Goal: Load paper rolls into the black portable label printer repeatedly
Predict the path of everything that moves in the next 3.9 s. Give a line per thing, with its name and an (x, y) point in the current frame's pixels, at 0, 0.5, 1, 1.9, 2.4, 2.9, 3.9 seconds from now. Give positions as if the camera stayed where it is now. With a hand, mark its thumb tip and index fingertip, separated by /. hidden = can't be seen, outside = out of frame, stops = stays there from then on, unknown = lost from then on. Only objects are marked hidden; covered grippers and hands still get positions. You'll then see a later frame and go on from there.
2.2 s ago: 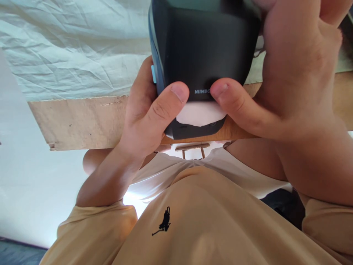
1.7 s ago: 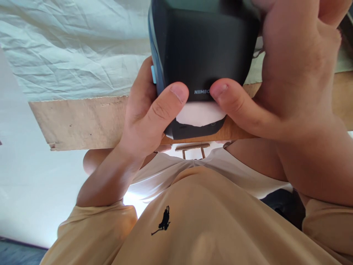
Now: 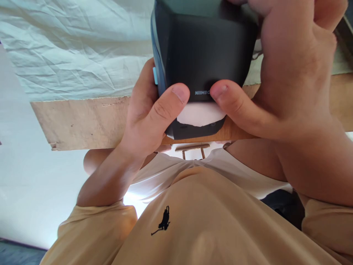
left hand: (209, 79)/(185, 65) (205, 86)/(186, 67) (189, 85)/(185, 66) (194, 88)/(185, 69) (213, 79)/(184, 66) unknown

